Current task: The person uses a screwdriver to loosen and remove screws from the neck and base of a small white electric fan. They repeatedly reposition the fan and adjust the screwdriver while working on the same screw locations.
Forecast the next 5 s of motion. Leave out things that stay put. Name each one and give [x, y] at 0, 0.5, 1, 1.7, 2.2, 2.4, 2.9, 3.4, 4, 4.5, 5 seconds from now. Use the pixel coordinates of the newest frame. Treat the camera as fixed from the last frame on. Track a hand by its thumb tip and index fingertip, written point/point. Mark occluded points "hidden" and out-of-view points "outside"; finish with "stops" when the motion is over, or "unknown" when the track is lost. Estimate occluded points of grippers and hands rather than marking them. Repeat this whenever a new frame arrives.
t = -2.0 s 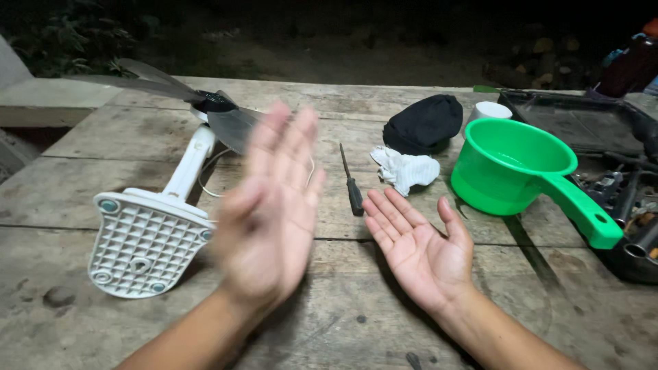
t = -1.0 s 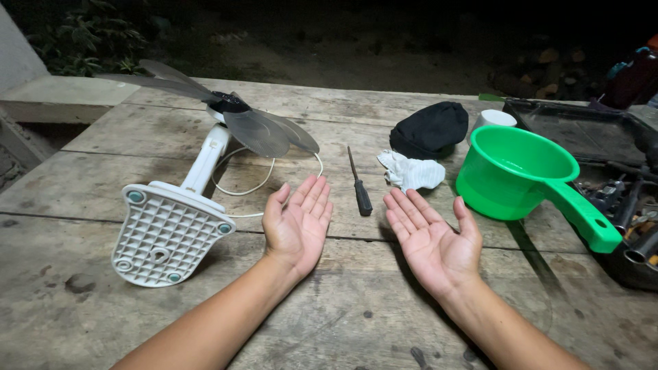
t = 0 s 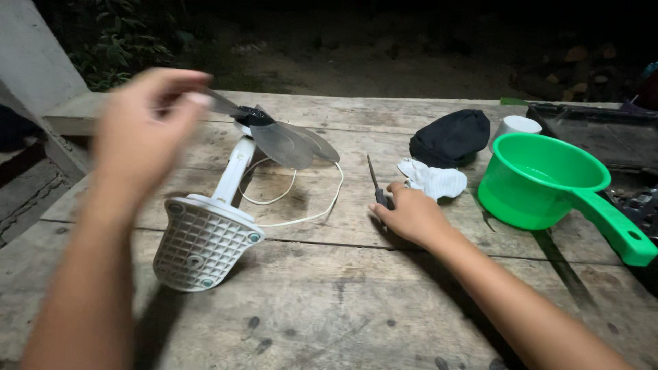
small white clip fan: [235, 170] [238, 173] [247, 105] [305, 112] [277, 113] [280, 113] [292, 112] [282, 111] [281, 112] [311, 113] [369, 91]
black-handled screwdriver: [378, 191] [379, 195] [416, 189] [392, 196] [402, 214] [392, 210] hidden hidden hidden hidden [408, 224]
left hand: [201, 115]/[197, 94] [232, 186]/[237, 204] [266, 109]/[249, 117] [316, 120]/[303, 101] [289, 124]/[265, 87] [294, 124]/[271, 87] [307, 123]/[279, 80] [292, 117]/[268, 71] [299, 124]/[261, 82] [304, 120]/[283, 78] [314, 153]/[352, 168]
right hand: [372, 208]/[391, 195] [380, 209]/[387, 202] [435, 208]/[421, 204] [400, 210]/[402, 202] [416, 221]/[420, 213] [397, 212]/[402, 204] [352, 188]/[350, 185] [345, 184]/[343, 181] [336, 226]/[328, 167] [344, 216]/[320, 168] [371, 180]/[382, 118]

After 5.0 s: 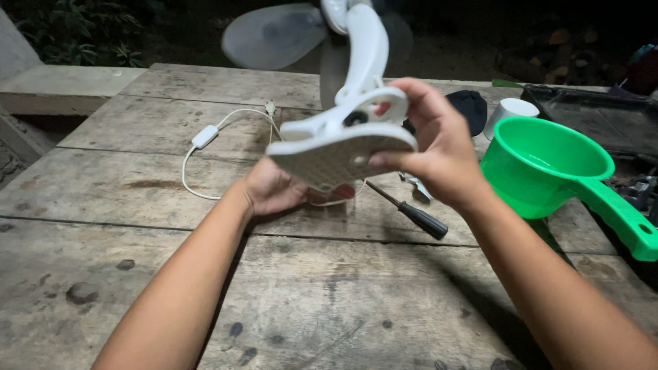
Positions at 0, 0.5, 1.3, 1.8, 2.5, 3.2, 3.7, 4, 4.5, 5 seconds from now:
small white clip fan: [365, 62] [388, 56] [305, 50] [278, 57] [255, 77] [258, 82] [227, 72] [216, 68] [259, 71] [286, 88]
green plastic water dipper: [545, 169] [545, 169] [545, 169] [545, 169] [553, 173] [514, 121] [379, 115] stops
left hand: [303, 134]/[345, 151] [299, 139]/[309, 129] [326, 40]/[313, 20] [299, 45]/[279, 15] [274, 74]/[266, 60] [276, 94]/[273, 71] [244, 81]/[240, 56] [231, 76]/[228, 53] [278, 78]/[274, 56] [304, 100]/[301, 75]
right hand: [370, 165]/[382, 91] [362, 160]/[376, 95] [335, 202]/[350, 132] [322, 217]/[320, 211] [568, 204]/[620, 185] [580, 178]/[586, 182] [406, 143]/[415, 148] [398, 143]/[418, 140] [311, 261]/[304, 224] [291, 307]/[279, 257]

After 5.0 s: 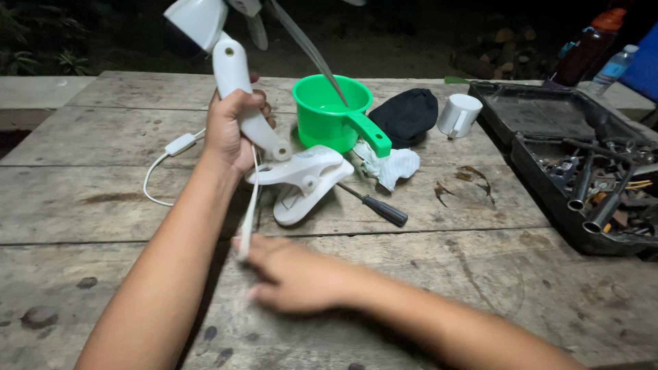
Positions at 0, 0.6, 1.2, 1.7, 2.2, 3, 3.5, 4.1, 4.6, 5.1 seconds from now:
small white clip fan: [236, 90] [262, 104] [296, 103] [305, 105] [302, 106] [305, 106] [306, 104] [208, 101] [191, 134] [202, 135]
black-handled screwdriver: [365, 199] [365, 199] [365, 199] [365, 199] [365, 199] [365, 199] [365, 199] [400, 194] [347, 148] [369, 134]
crumpled white cloth: [389, 164] [392, 159] [425, 163] stops
open black toolbox with tools: [568, 156] [568, 156] [644, 165] [640, 166] [626, 166] [606, 179] [555, 169] stops
left hand: [254, 101]/[251, 77] [278, 112]/[278, 90] [311, 112]/[310, 89] [321, 118]/[318, 98] [317, 118]/[314, 97] [322, 120]/[322, 100] [319, 120]/[320, 102] [232, 114]/[225, 92] [216, 139]/[208, 126] [232, 153]/[223, 132]
right hand: [253, 300]/[240, 254] [411, 168]/[408, 153] [556, 182]/[564, 173] [547, 169]/[548, 170] [530, 174]/[537, 168] [458, 164]/[461, 159] [407, 187]/[411, 176] [415, 207]/[413, 186] [330, 201]/[337, 175] [331, 184]/[334, 152]

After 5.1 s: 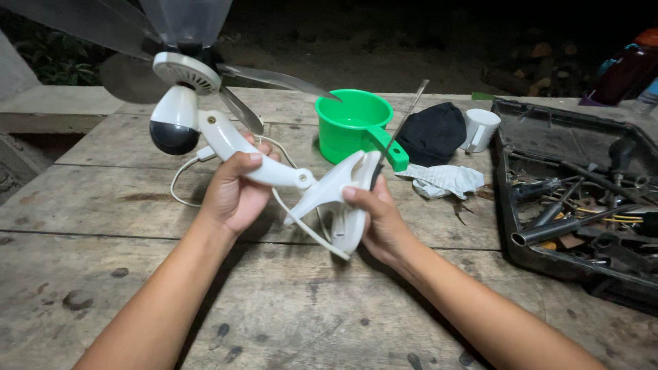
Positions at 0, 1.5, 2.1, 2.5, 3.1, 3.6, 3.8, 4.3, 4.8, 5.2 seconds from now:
small white clip fan: [230, 144] [236, 158] [224, 160] [168, 152] [214, 127] [226, 124] [238, 124] [273, 126] [289, 130] [277, 131]
black-handled screwdriver: [389, 146] [404, 151] [420, 155] [389, 174] [384, 198] [378, 207] [379, 211] [365, 223] [371, 220] [369, 215]
left hand: [257, 162]/[250, 142] [236, 196]/[243, 165] [252, 163]/[242, 156] [192, 147]/[184, 142] [233, 131]/[227, 120] [249, 129]/[244, 119] [258, 130]/[253, 121] [300, 153]/[290, 137] [310, 193]/[297, 179] [303, 190]/[297, 188]
right hand: [349, 194]/[354, 163] [364, 189]/[362, 176] [376, 182]/[368, 174] [378, 199]/[376, 191] [410, 217]/[402, 195] [403, 225]/[401, 205] [399, 230]/[397, 209] [381, 242]/[381, 226] [391, 232]/[388, 219] [391, 233]/[386, 210]

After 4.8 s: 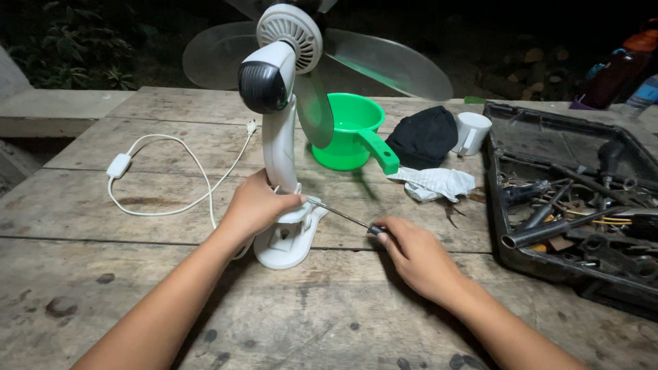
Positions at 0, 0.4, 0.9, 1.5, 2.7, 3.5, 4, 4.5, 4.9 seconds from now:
small white clip fan: [280, 134] [267, 134] [220, 137] [194, 136] [198, 136] [210, 137] [215, 139] [204, 139] [227, 132]
black-handled screwdriver: [362, 224] [360, 220] [367, 222] [360, 231] [362, 217] [337, 203] [348, 203] [344, 200] [334, 167]
left hand: [301, 196]/[288, 182] [294, 194]/[288, 191] [262, 193]/[271, 185] [250, 189]/[257, 177] [254, 193]/[259, 175] [260, 200]/[263, 177] [257, 206]/[263, 180] [257, 200]/[260, 175] [249, 181]/[242, 153]
right hand: [381, 236]/[379, 224] [382, 238]/[377, 214] [393, 237]/[388, 219] [389, 247]/[384, 231] [387, 236]/[386, 216] [360, 217]/[359, 199] [370, 213]/[368, 196] [366, 213]/[362, 190] [340, 214]/[329, 201]

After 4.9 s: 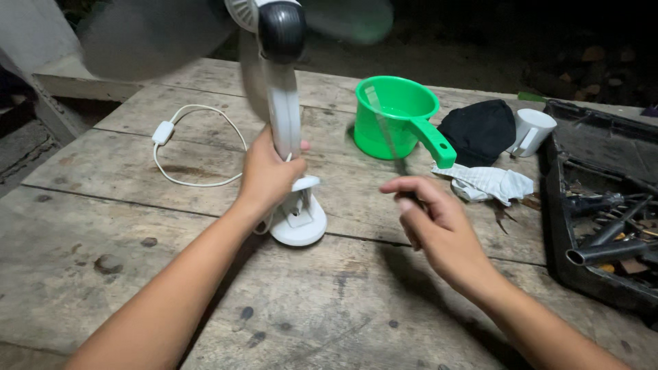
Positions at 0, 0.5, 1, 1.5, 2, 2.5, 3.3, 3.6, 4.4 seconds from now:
small white clip fan: [284, 108] [322, 114] [276, 104] [228, 117] [207, 115] [177, 86] [209, 96] [208, 99] [217, 125]
black-handled screwdriver: [395, 156] [375, 180] [382, 186] [379, 206] [387, 180] [413, 159] [425, 176] [369, 208] [351, 164]
left hand: [300, 161]/[295, 132] [327, 149]/[331, 124] [307, 137]/[290, 112] [283, 119]/[268, 104] [267, 108]/[248, 92] [234, 94]/[216, 95] [256, 108]/[254, 112] [255, 108]/[255, 113] [255, 118]/[256, 105]
right hand: [397, 207]/[384, 192] [356, 221]/[366, 204] [386, 212]/[394, 178] [394, 227]/[389, 195] [395, 198]/[391, 173] [422, 177]/[410, 157] [446, 201]/[447, 178] [395, 231]/[392, 203] [366, 174]/[369, 178]

